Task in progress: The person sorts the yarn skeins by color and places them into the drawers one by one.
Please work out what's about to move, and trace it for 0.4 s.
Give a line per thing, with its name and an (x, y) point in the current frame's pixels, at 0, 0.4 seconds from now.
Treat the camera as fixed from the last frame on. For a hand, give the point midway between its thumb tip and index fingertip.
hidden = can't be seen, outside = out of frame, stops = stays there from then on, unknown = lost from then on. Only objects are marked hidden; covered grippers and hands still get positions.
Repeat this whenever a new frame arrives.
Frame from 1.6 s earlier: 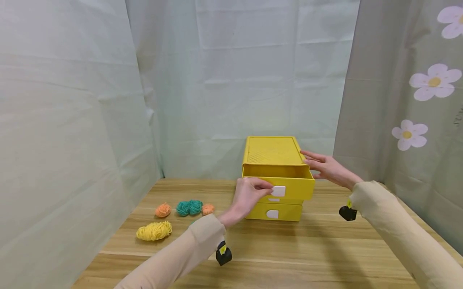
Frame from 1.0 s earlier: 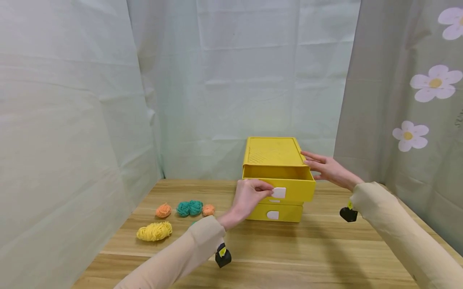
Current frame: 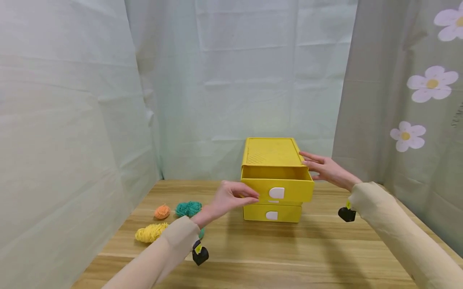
left hand: (249, 198) (233, 191)

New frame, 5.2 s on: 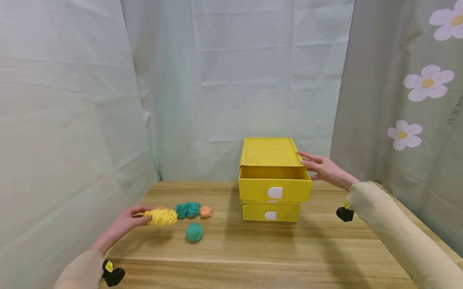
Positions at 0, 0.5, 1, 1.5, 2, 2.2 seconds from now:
yellow yarn skein: (161, 217) (172, 206) (183, 193) (196, 180) (209, 168) (214, 165)
left hand: (144, 215) (156, 204) (166, 192) (179, 178) (193, 166) (198, 163)

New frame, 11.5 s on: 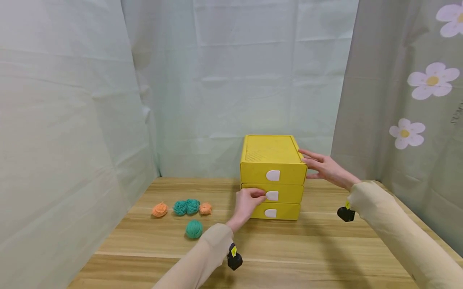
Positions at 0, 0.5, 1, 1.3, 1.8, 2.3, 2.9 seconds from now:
middle yellow drawer with white handle: (272, 193) (272, 193) (272, 194) (272, 195) (272, 198) (273, 202) (274, 205)
left hand: (259, 196) (260, 196) (260, 196) (260, 197) (260, 201) (261, 205) (261, 208)

